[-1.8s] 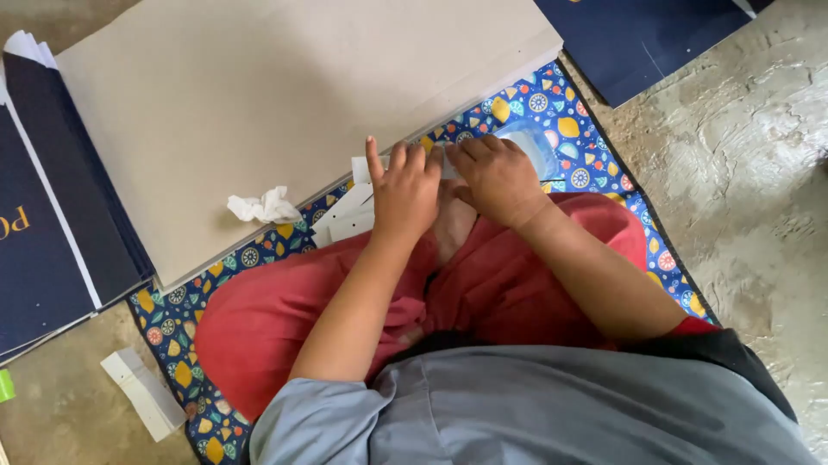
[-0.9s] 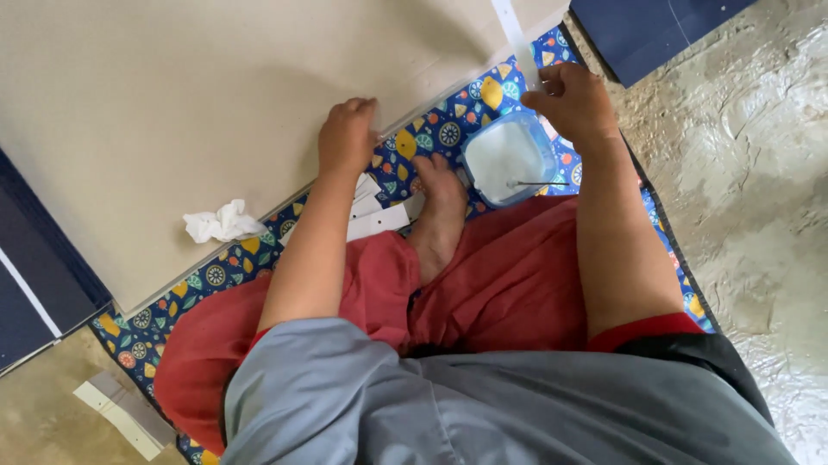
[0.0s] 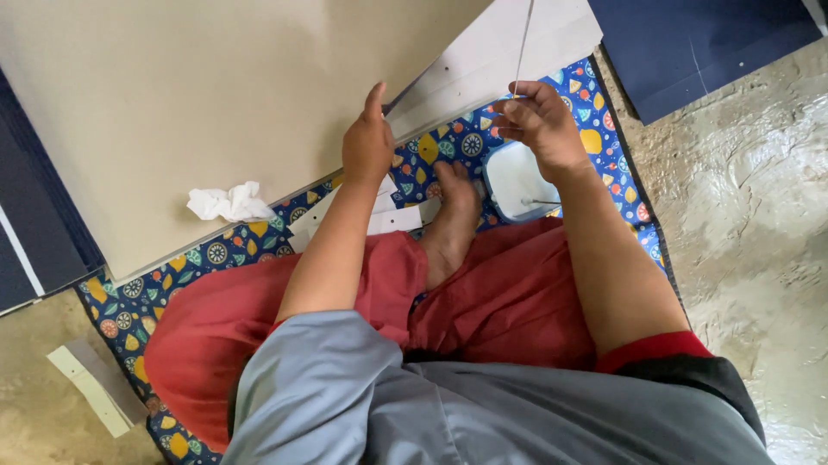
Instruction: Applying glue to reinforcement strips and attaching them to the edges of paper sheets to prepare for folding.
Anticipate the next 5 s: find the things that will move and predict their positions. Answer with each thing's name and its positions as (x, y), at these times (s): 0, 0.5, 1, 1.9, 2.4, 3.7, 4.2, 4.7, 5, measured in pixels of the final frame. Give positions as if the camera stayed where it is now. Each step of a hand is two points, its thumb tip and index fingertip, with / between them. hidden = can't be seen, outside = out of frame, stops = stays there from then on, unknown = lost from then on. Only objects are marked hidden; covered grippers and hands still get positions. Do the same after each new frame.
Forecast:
white reinforcement strip with holes: (524, 45) (511, 49) (485, 47) (547, 49) (474, 55) (475, 65) (416, 98) (421, 92) (394, 114)
large beige paper sheet: (246, 90) (269, 92) (255, 102) (256, 96) (241, 105) (230, 138) (213, 128) (206, 130) (205, 130)
left hand: (378, 126)/(378, 85) (408, 137)/(414, 109) (442, 137)/(451, 116) (438, 122)/(451, 111) (439, 127)/(433, 108) (400, 156)/(406, 149) (391, 143)/(385, 117) (390, 147)/(384, 112) (386, 147)/(380, 109)
right hand: (511, 108)/(510, 88) (499, 107)/(496, 90) (483, 119)/(485, 101) (503, 113)/(520, 77) (464, 137)/(470, 103) (471, 131)/(473, 96) (419, 175)/(420, 144) (422, 168)/(418, 137) (418, 178)/(413, 145)

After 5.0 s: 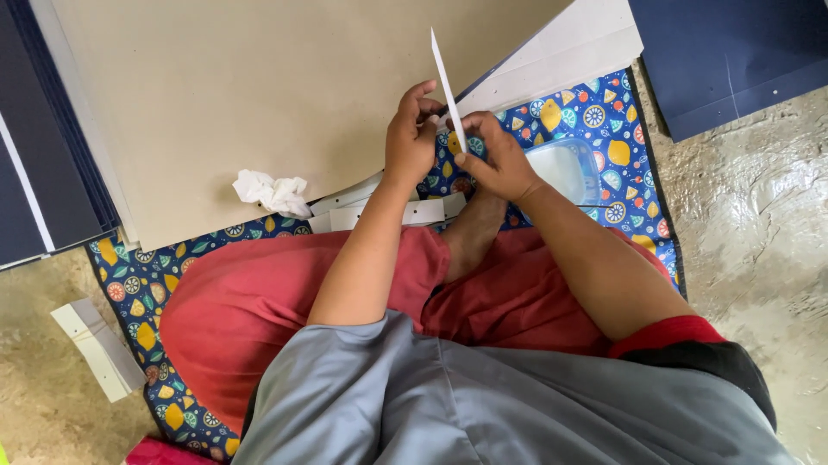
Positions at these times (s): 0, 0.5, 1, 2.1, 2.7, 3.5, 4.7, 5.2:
white reinforcement strip with holes: (448, 90) (465, 82) (476, 74) (472, 111) (462, 115) (458, 130) stops
large beige paper sheet: (278, 84) (275, 86) (285, 89) (335, 102) (329, 111) (331, 119) (334, 123) (336, 125)
left hand: (431, 124)/(432, 84) (432, 124)/(430, 85) (432, 127)/(424, 90) (429, 141)/(444, 147) (410, 149)/(422, 154) (428, 151)/(420, 150) stops
right hand: (463, 159)/(462, 125) (460, 157)/(460, 119) (467, 154)/(466, 121) (514, 119)/(506, 91) (508, 123)/(493, 97) (505, 137)/(488, 113) (506, 134)/(493, 114) (507, 132)/(496, 115)

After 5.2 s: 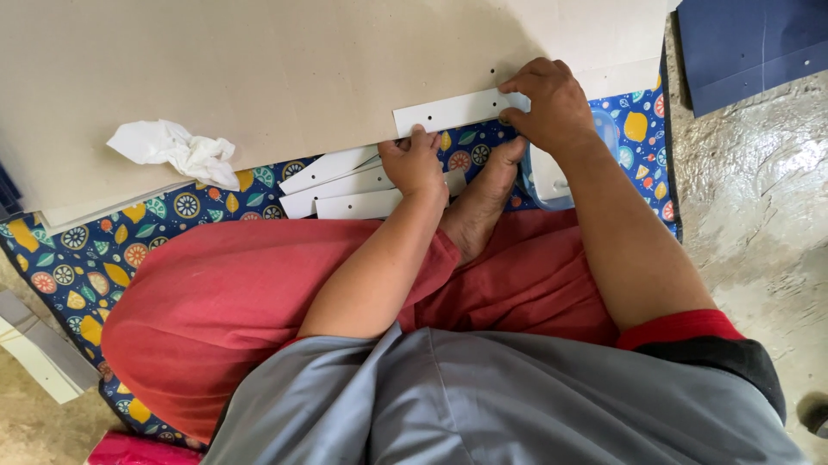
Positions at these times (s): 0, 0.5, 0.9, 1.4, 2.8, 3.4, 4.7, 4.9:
white reinforcement strip with holes: (461, 110) (463, 109) (465, 105) (467, 99) (485, 62) (482, 77) (490, 74) (497, 85)
large beige paper sheet: (304, 75) (305, 74) (307, 71) (311, 67) (301, 53) stops
left hand: (418, 129)/(401, 121) (420, 127)/(403, 119) (421, 124)/(402, 116) (416, 120)/(397, 111) (426, 111)/(442, 126) (429, 102)/(417, 53) (435, 100)/(445, 72) (457, 113)/(451, 69)
right hand: (514, 116)/(506, 92) (516, 113)/(510, 90) (518, 114)/(512, 88) (517, 106)/(520, 74) (556, 60)/(563, 55) (549, 64)/(559, 41) (573, 66)/(568, 32) (584, 83)/(578, 45)

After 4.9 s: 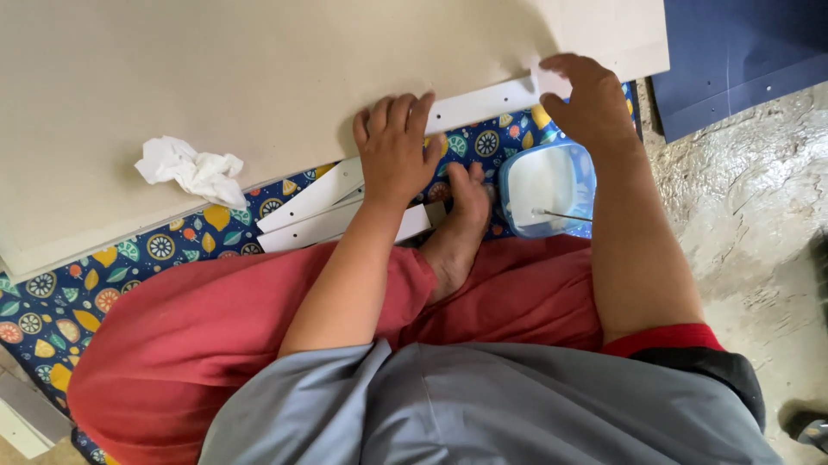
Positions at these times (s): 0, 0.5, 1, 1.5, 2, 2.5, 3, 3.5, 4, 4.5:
white reinforcement strip with holes: (472, 106) (476, 109) (469, 78) (440, 107) stops
crumpled white tissue: (193, 169) (193, 169) (193, 169) (193, 169) (193, 169) (208, 183) (467, 92) (424, 85) (465, 70) (476, 56)
left hand: (436, 134)/(427, 94) (435, 138)/(432, 96) (450, 124)/(441, 71) (440, 133)/(432, 72) (405, 120)/(408, 74) (407, 135)/(417, 114) (417, 148)/(418, 122) (410, 145)/(411, 125) stops
right hand: (554, 102)/(545, 67) (538, 99)/(534, 87) (488, 97)/(493, 54) (473, 148)/(470, 152) (398, 190)/(395, 184) (264, 189)/(248, 184) (507, 96)/(488, 67) (458, 109)/(447, 111) (489, 93)/(488, 96) (491, 92)/(484, 97)

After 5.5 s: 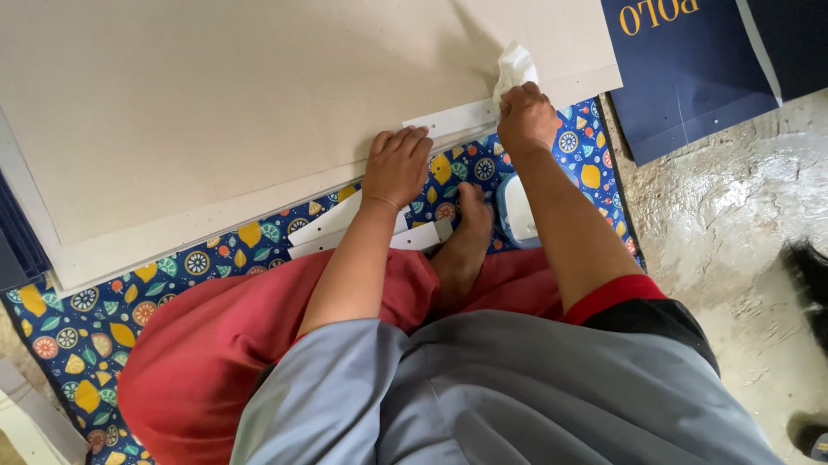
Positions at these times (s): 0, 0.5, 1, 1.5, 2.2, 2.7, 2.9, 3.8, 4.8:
white reinforcement strip with holes: (405, 239) (405, 239) (405, 239) (405, 239) (405, 239) (405, 239) (399, 231) (404, 226) (410, 220)
crumpled white tissue: (515, 71) (461, 189) (469, 186) stops
left hand: (425, 155)/(426, 140) (400, 152)/(396, 138) (344, 220)/(345, 216) (374, 209)/(375, 203) (383, 243)/(381, 227) (378, 233)/(384, 234) (383, 244)/(386, 221) (395, 247)/(391, 218) (410, 233)/(405, 221)
right hand: (512, 106)/(507, 107) (465, 186)/(457, 182) (450, 281)/(438, 271) (494, 247)/(490, 241) (465, 226)/(459, 216) (449, 234)/(437, 223) (445, 235)/(436, 224) (425, 235)/(424, 210) (422, 223)/(422, 212)

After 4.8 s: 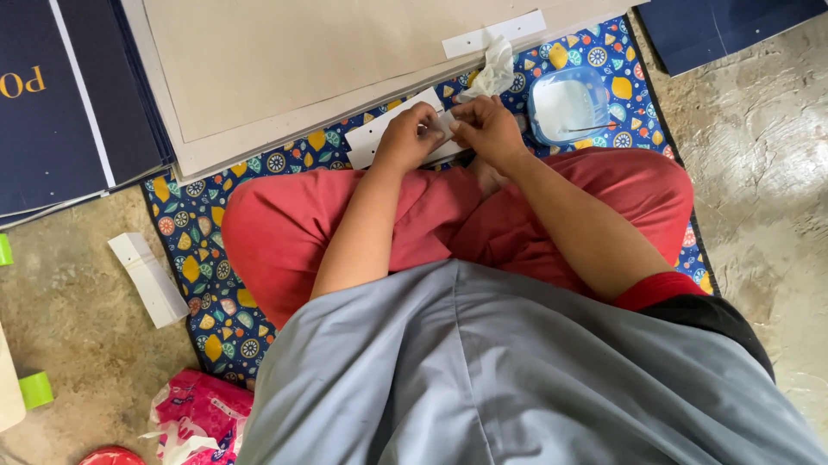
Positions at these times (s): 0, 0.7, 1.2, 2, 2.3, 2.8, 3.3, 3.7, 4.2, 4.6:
white reinforcement strip with holes: (442, 124) (441, 69) (458, 60) (460, 73) (463, 84) (459, 92) (460, 100) (439, 90) (434, 72) (427, 71)
thin glue applicator stick: (590, 128) (590, 128) (573, 108) (537, 97) (537, 96) (537, 98) (540, 97) (550, 96) (388, 78) (351, 65)
left hand: (442, 136)/(437, 123) (416, 132)/(427, 113) (439, 131)/(437, 101) (435, 128)/(422, 98) (435, 125)/(424, 103) (426, 122)/(424, 104) (427, 125)/(429, 109) (417, 118)/(423, 95) (398, 108)/(407, 69) (389, 110)/(402, 72)
right hand: (454, 127)/(454, 118) (593, 104)/(611, 90) (599, 116)/(611, 104) (541, 99)/(552, 102) (549, 99)/(553, 98) (551, 98)/(554, 94) (548, 90)/(558, 94) (581, 89)/(580, 81) (523, 105)/(531, 109) (521, 90)/(527, 95)

